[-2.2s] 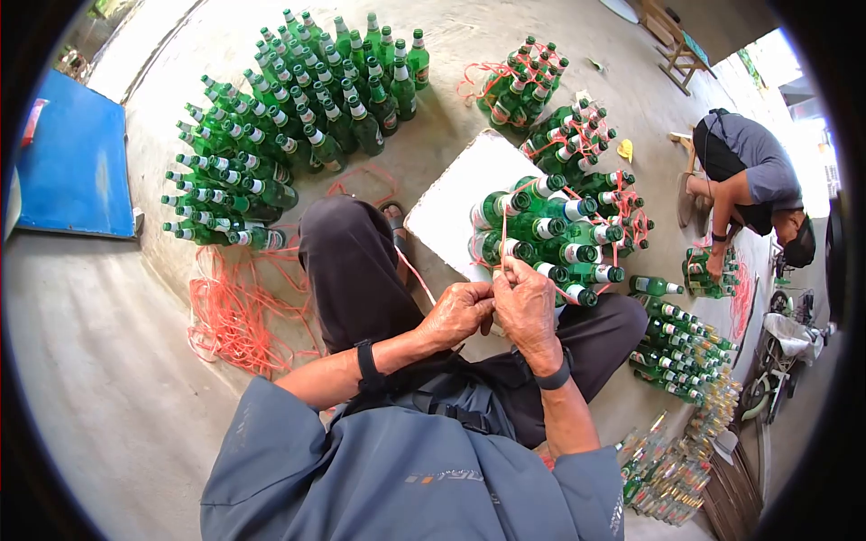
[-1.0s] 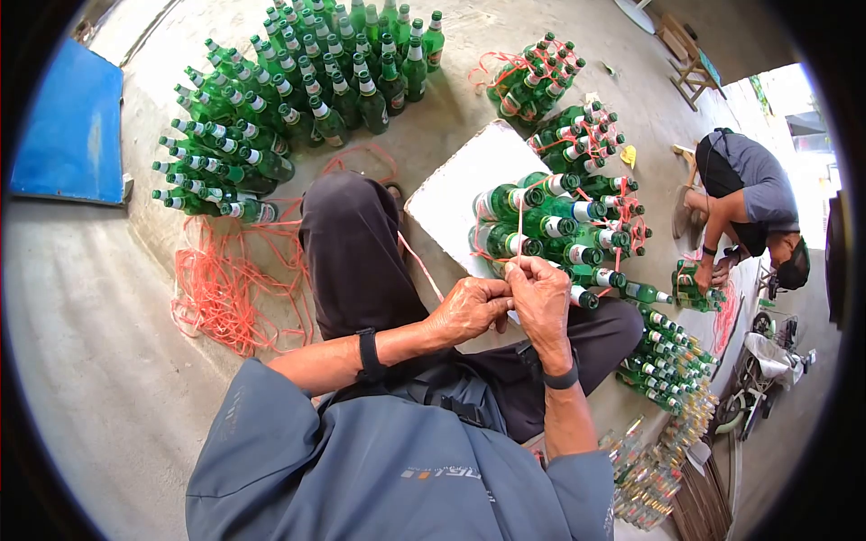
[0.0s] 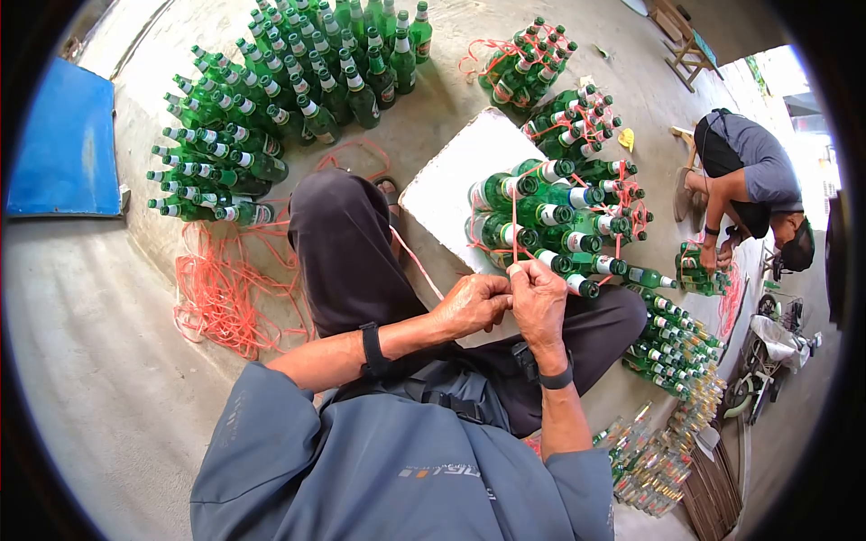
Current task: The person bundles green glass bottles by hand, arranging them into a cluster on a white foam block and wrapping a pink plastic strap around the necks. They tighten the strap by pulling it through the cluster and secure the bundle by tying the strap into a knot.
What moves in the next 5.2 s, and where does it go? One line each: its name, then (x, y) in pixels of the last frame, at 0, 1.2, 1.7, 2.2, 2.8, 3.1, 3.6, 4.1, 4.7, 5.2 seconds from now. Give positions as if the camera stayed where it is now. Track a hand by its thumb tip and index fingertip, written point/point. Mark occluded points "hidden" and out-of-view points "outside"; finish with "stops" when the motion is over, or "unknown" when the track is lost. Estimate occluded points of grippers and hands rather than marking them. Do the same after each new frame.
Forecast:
pink plastic strap: (516, 254) (516, 257) (516, 256) (529, 256) (537, 261) (541, 258) (551, 255) (552, 251) (544, 263) (536, 252)
left hand: (513, 298)/(507, 310) (504, 295)/(507, 270) (503, 289)/(510, 258) (519, 271)/(538, 229) (522, 260)/(543, 241) (534, 250)/(536, 245) (536, 251)/(535, 250) (543, 244)/(535, 238) (551, 230)/(539, 233) (546, 211)/(535, 221)
right hand: (515, 266)/(510, 273) (518, 266)/(512, 275) (520, 267)/(513, 269) (535, 263)/(529, 267) (544, 260)/(538, 256) (555, 260)/(548, 250) (575, 272)/(554, 250) (577, 280)/(559, 248) (520, 290)/(522, 273) (511, 266)/(540, 240)

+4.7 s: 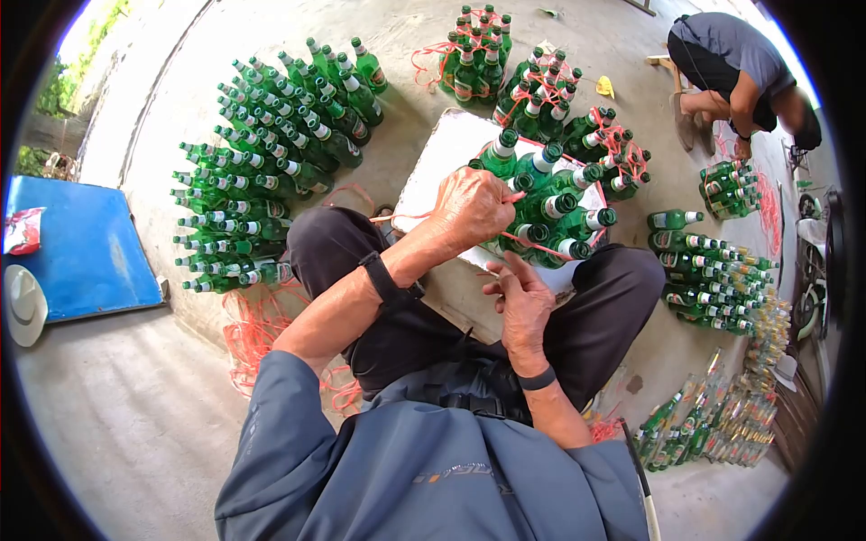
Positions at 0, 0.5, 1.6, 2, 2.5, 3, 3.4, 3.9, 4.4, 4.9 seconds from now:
pink plastic strap: (514, 238) (499, 230) (472, 208) (470, 213) (472, 230) (475, 233) (485, 235) (508, 236) stops
left hand: (509, 203)/(500, 210) (495, 186)/(490, 200) (464, 198)/(465, 197) (451, 223)/(449, 228) (460, 242)/(458, 250) (472, 258)/(472, 265) (479, 254)/(469, 214) (489, 235)/(483, 202) stops
right hand: (502, 272)/(504, 254) (479, 251)/(499, 216) (481, 226)/(493, 202) (480, 226)/(492, 203) (484, 239)/(492, 228) (476, 241)/(468, 238) (497, 253)/(490, 262) (536, 248)/(542, 255) (547, 220)/(557, 234) (550, 235)/(556, 244)

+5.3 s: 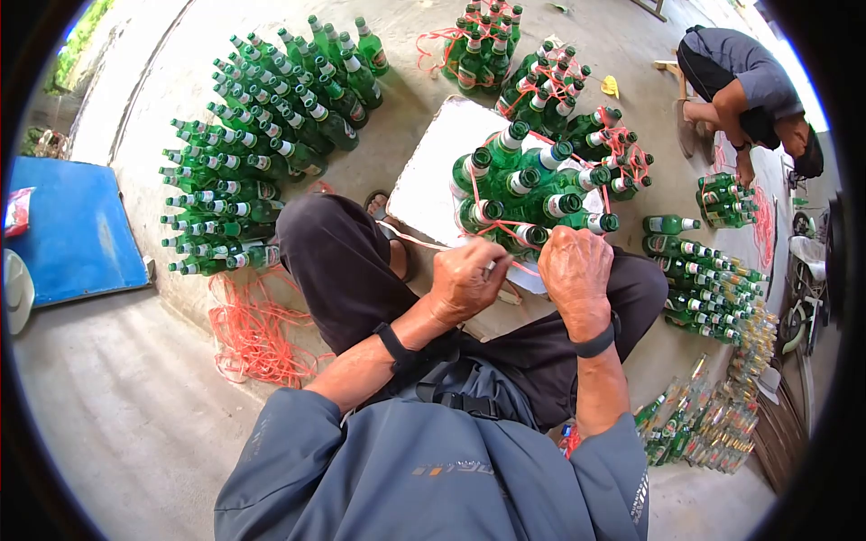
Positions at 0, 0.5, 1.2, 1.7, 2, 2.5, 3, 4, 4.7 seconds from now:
pink plastic strap: (503, 227) (506, 226) (530, 245) (542, 256) (543, 257) (539, 252) (541, 250) (534, 247) (543, 247)
left hand: (508, 265)/(504, 242) (525, 260)/(518, 236) (519, 253)/(523, 221) (527, 253)/(527, 223) (527, 251)/(528, 225) (527, 252)/(519, 205) (522, 253)/(530, 227) (505, 230)/(514, 224) (556, 228)/(564, 222)
right hand: (553, 236)/(560, 250) (552, 243)/(556, 255) (555, 251)/(556, 249) (545, 264)/(543, 266) (547, 268)/(542, 272) (542, 263)/(540, 257) (533, 251)/(523, 255) (532, 244)/(518, 251) (538, 242)/(519, 257)

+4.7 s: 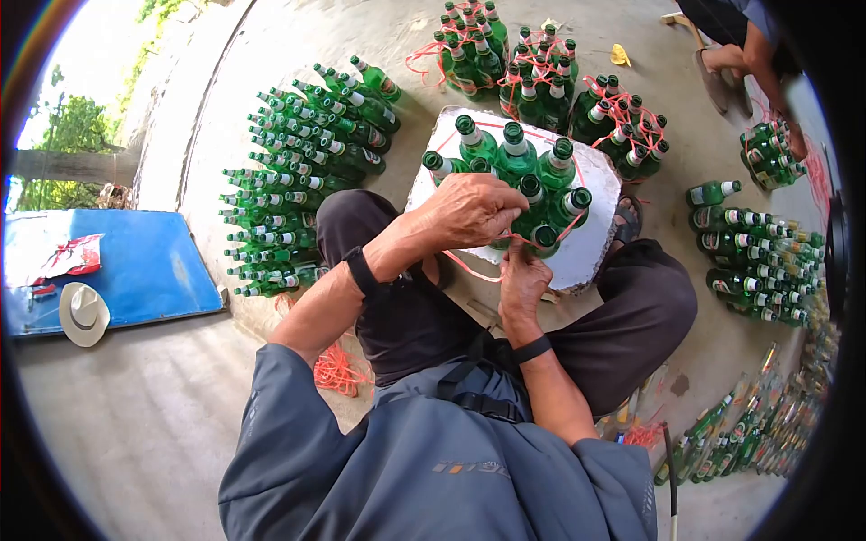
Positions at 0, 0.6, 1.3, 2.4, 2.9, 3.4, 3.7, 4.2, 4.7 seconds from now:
pink plastic strap: (514, 237) (505, 255) (505, 256) (517, 234) (514, 233) (506, 226) (504, 229) (512, 236) (513, 237)
left hand: (509, 214)/(521, 206) (511, 230)/(512, 233) (508, 235)/(504, 229) (502, 216)/(506, 209) (499, 214)/(506, 203) (494, 206)/(488, 198) (493, 216)/(485, 205) (487, 205)/(483, 197) (482, 199)/(481, 186)
right hand: (517, 233)/(503, 251) (515, 232)/(507, 252) (508, 236)/(503, 255) (514, 245)/(503, 250) (502, 244)/(505, 223) (502, 242)/(504, 226) (504, 242)/(501, 239) (518, 259)/(516, 274) (520, 281)/(518, 294)

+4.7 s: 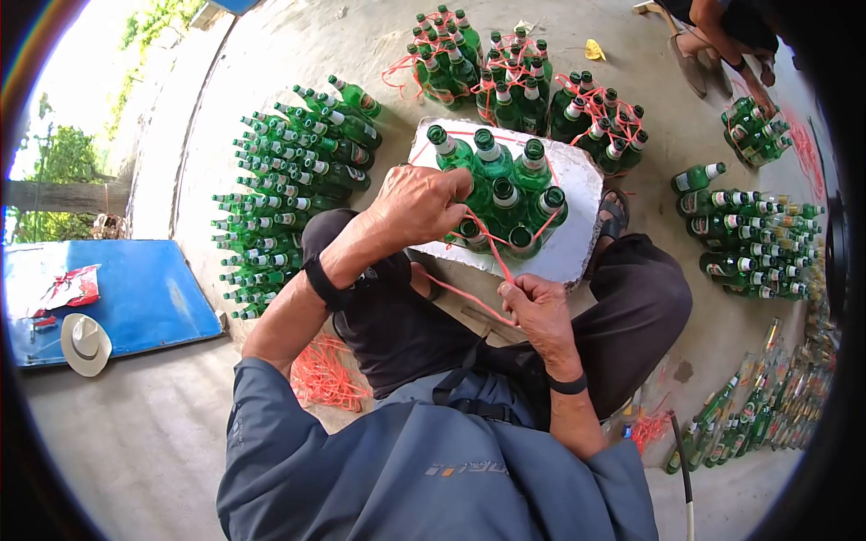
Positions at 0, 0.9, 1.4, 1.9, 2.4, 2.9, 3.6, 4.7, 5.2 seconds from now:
left hand: (457, 208)/(456, 195) (449, 187)/(454, 180) (451, 172)/(455, 165) (452, 165)/(456, 161) (449, 161)/(456, 162) (432, 173)/(466, 172) (463, 184)/(464, 174) (480, 233)/(475, 183) (475, 229)/(470, 180)
right hand: (503, 285)/(502, 298) (505, 263)/(495, 274) (498, 259)/(488, 268) (496, 252)/(486, 263) (494, 249)/(486, 259) (503, 253)/(495, 265) (510, 267)/(511, 278) (517, 280)/(519, 293) (519, 284)/(523, 300)

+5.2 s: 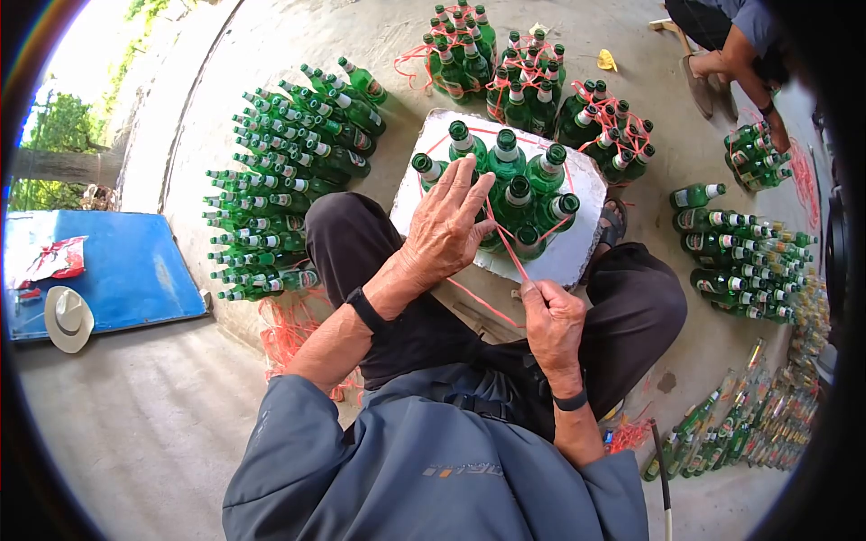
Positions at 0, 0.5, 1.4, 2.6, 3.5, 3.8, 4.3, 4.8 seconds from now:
pink plastic strap: (506, 242) (508, 245) (520, 221) (541, 229) (545, 224) (550, 222) (550, 219) (544, 217)
left hand: (487, 226)/(489, 176) (485, 224)/(490, 184) (483, 221)/(489, 181) (499, 219)/(521, 196) (524, 211)/(538, 218) (525, 210)/(535, 212) (539, 215)/(541, 215) (527, 212)/(533, 209)
right hand: (528, 284)/(530, 300) (532, 287)/(535, 299) (561, 220)/(575, 237) (546, 228)/(554, 250) (541, 217)/(541, 240) (545, 215)/(552, 249) (545, 210)/(551, 247) (543, 216)/(546, 241)

